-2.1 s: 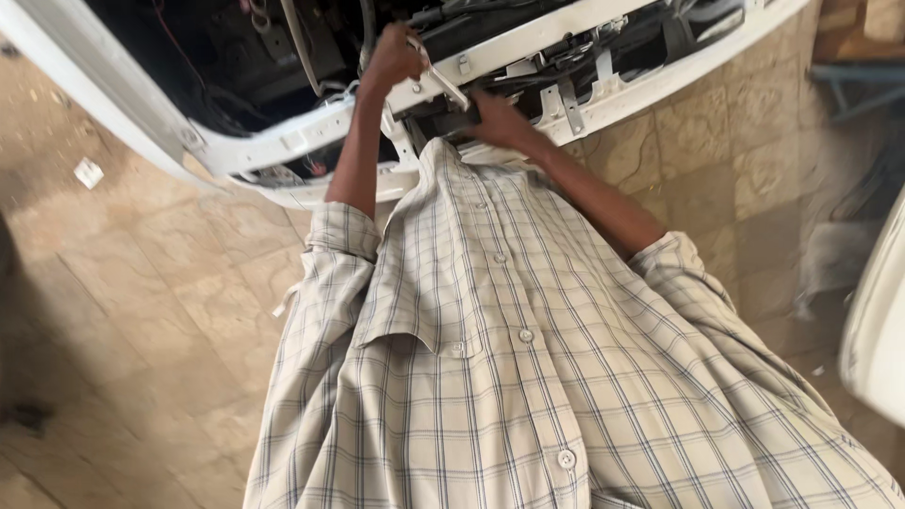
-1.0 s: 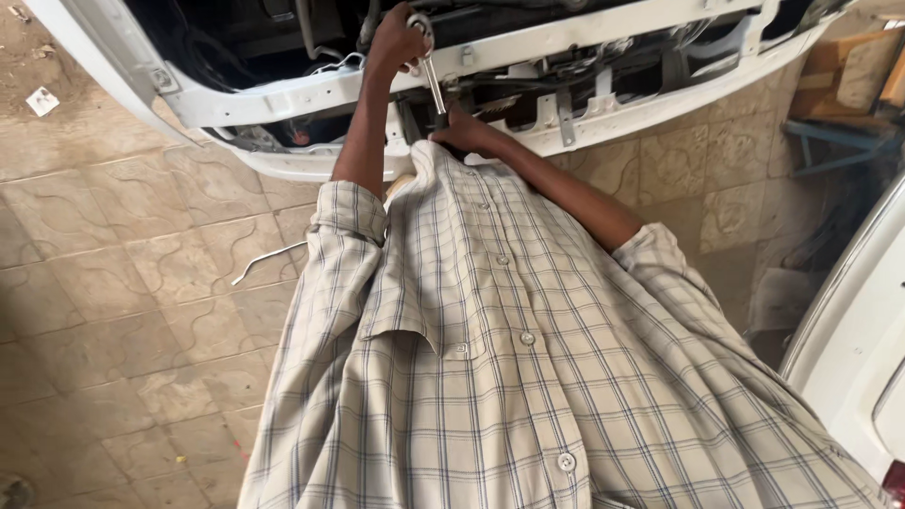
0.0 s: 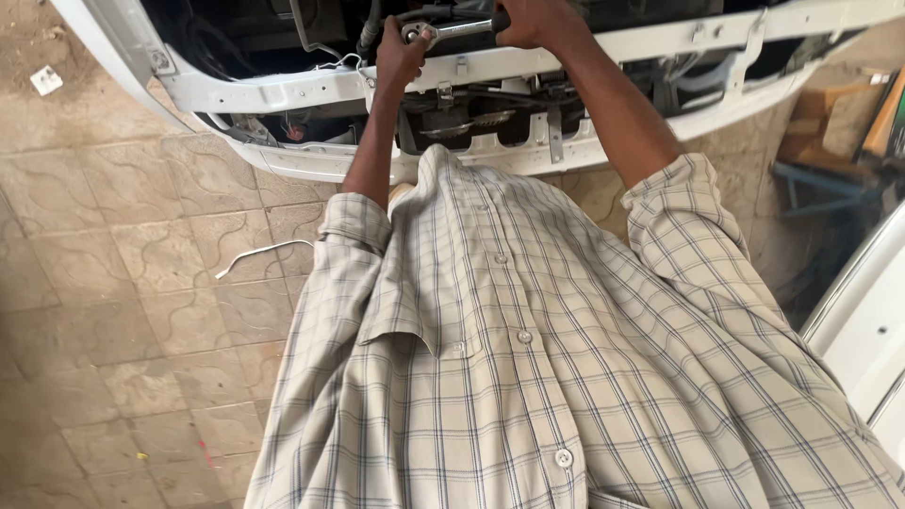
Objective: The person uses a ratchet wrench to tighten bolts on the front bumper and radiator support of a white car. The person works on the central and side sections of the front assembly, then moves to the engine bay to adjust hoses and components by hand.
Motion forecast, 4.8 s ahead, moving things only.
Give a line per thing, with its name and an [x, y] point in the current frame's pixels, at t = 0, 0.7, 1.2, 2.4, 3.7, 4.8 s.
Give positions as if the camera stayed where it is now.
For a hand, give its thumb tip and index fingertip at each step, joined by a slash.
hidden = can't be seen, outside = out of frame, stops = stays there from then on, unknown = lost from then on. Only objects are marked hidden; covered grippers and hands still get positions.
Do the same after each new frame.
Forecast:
chrome ratchet wrench with black grip: [474, 28] [452, 110] [459, 103] [589, 240] [767, 332] outside
left hand: [429, 29]/[411, 26] [441, 48]/[426, 28] [440, 47]/[442, 41] [552, 215]/[540, 193] [737, 301]/[732, 271] outside
right hand: [506, 38]/[508, 19] [448, 146]/[453, 137] [459, 131]/[473, 115] [615, 267]/[609, 249] [799, 363]/[779, 344] outside

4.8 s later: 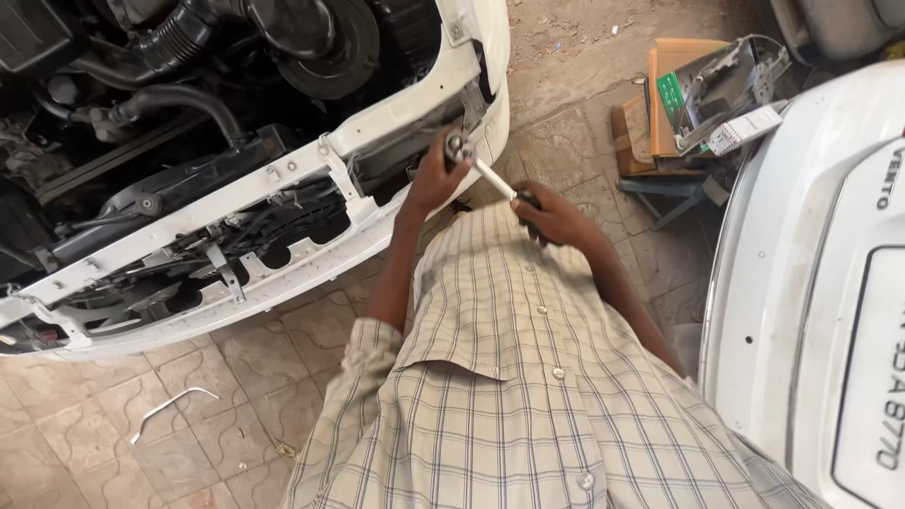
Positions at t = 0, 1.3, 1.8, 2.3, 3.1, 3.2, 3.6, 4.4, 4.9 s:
chrome ratchet wrench with black grip: [499, 184] [533, 42] [542, 33] [539, 26] [540, 43] [538, 59] [528, 69] [416, 169] [352, 205]
left hand: [468, 163]/[449, 128] [499, 44]/[477, 18] [501, 41]/[478, 27] [495, 41]/[472, 30] [504, 36]/[476, 25] [503, 41]/[473, 20] [505, 40]/[490, 10] [386, 167]/[360, 150] [331, 200]/[304, 195]
right hand: [517, 207]/[516, 199] [553, 53]/[555, 41] [565, 35]/[569, 17] [562, 25]/[566, 8] [559, 50]/[564, 45] [548, 71]/[551, 70] [531, 87]/[534, 95] [423, 186]/[438, 179] [358, 226]/[372, 207]

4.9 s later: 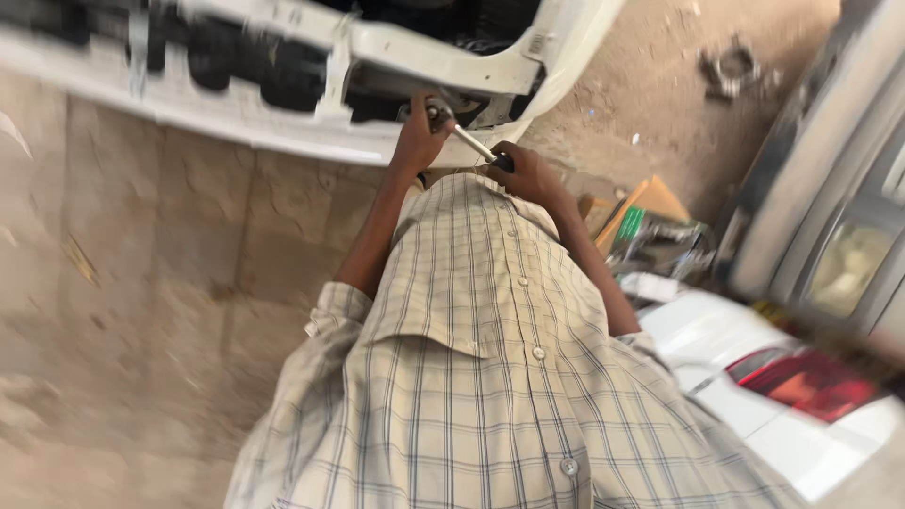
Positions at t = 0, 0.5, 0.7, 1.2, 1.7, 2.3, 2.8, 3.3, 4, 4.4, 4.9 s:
chrome ratchet wrench with black grip: [479, 147] [397, 181] [369, 192] [318, 175] [247, 145] [150, 59] outside outside outside outside outside
left hand: [454, 124]/[436, 97] [320, 142]/[345, 144] [284, 156]/[310, 158] [242, 136]/[264, 153] [179, 132]/[194, 110] [58, 39]/[87, 33] outside outside outside outside outside
right hand: [484, 171]/[497, 165] [410, 205]/[421, 191] [381, 213]/[390, 195] [327, 195]/[337, 177] [266, 166]/[281, 149] [152, 69]/[172, 61] outside outside outside outside outside

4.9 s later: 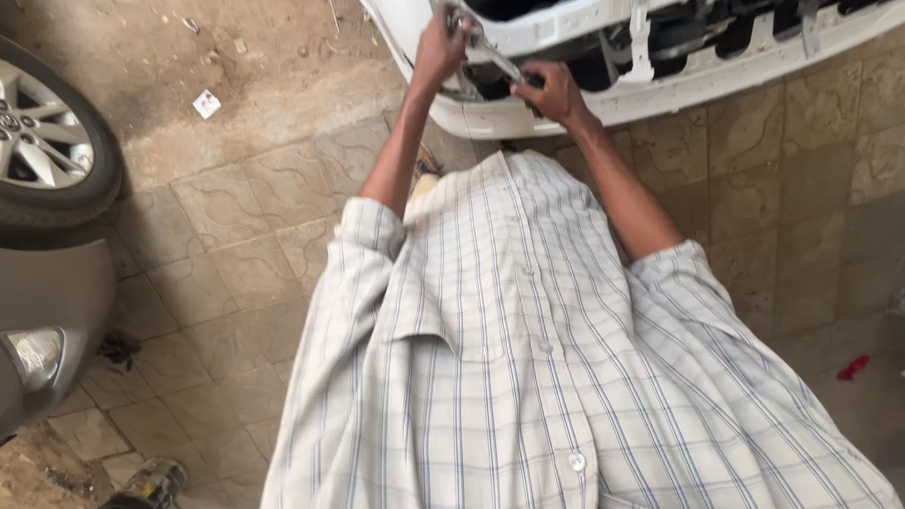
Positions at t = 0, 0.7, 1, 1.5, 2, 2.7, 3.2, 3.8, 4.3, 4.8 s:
chrome ratchet wrench with black grip: [506, 66] [510, 47] [514, 45] [511, 50] [492, 76] [493, 62] [487, 57] [468, 85] [498, 37] [474, 79]
left hand: [468, 26]/[460, 18] [465, 31]/[453, 17] [463, 43]/[452, 23] [462, 27]/[462, 36] [464, 22]/[456, 28] [456, 24]/[449, 22] [451, 19]/[446, 20] [449, 20]/[442, 14] [445, 19]/[444, 20] [444, 23]/[438, 22]
right hand: [514, 89]/[516, 91] [530, 63]/[532, 50] [530, 60]/[531, 48] [525, 66]/[530, 69] [497, 92]/[499, 97] [504, 85]/[508, 89] [496, 73]/[502, 82] [467, 100]/[476, 113] [518, 50]/[524, 48] [479, 99]/[489, 114]

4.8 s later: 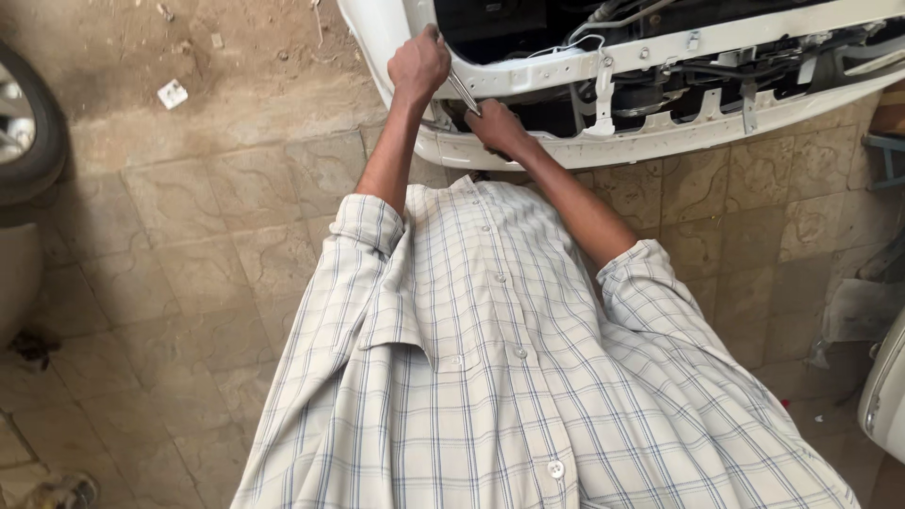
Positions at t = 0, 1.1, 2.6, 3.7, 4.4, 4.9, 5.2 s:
chrome ratchet wrench with black grip: [464, 95] [484, 69] [475, 80] [482, 34] [455, 96] [482, 48] [480, 47]
right hand: [467, 115]/[475, 131] [502, 86]/[511, 90] [486, 100]/[492, 109] [515, 35]/[522, 32] [455, 118]/[464, 127] [513, 53]/[519, 46] [516, 53]/[520, 51]

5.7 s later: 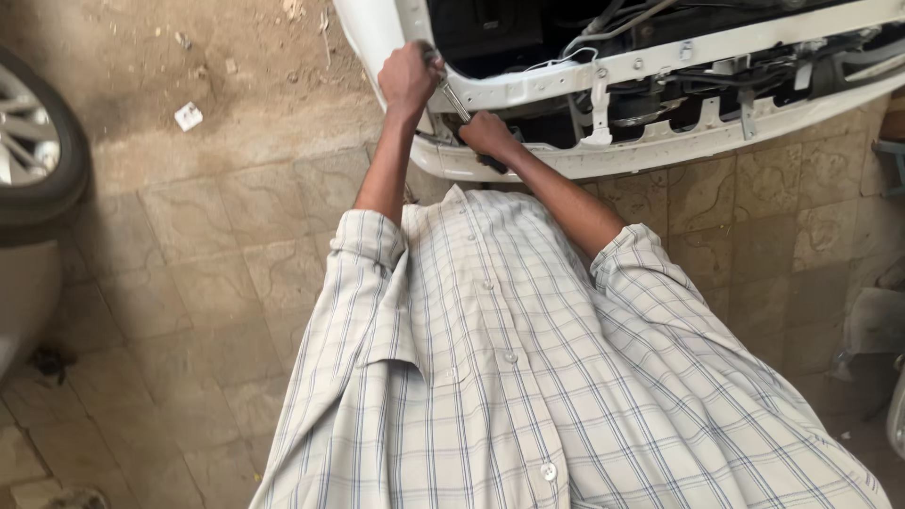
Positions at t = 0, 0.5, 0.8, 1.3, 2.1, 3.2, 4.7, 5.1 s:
chrome ratchet wrench with black grip: [457, 105] [448, 152] [477, 212] [621, 261] [750, 251] [821, 151] [802, 147] [773, 148]
left hand: [440, 53]/[432, 47] [408, 118]/[402, 92] [457, 164]/[444, 145] [632, 224]/[609, 203] [769, 206]/[732, 210] [805, 106]/[783, 95] [779, 126]/[758, 124] [750, 123]/[733, 122]
right hand: [467, 129]/[473, 143] [457, 168]/[459, 163] [475, 225]/[482, 226] [608, 271]/[612, 274] [750, 268]/[734, 267] [846, 165]/[833, 158] [827, 157]/[806, 154] [798, 162]/[779, 157]

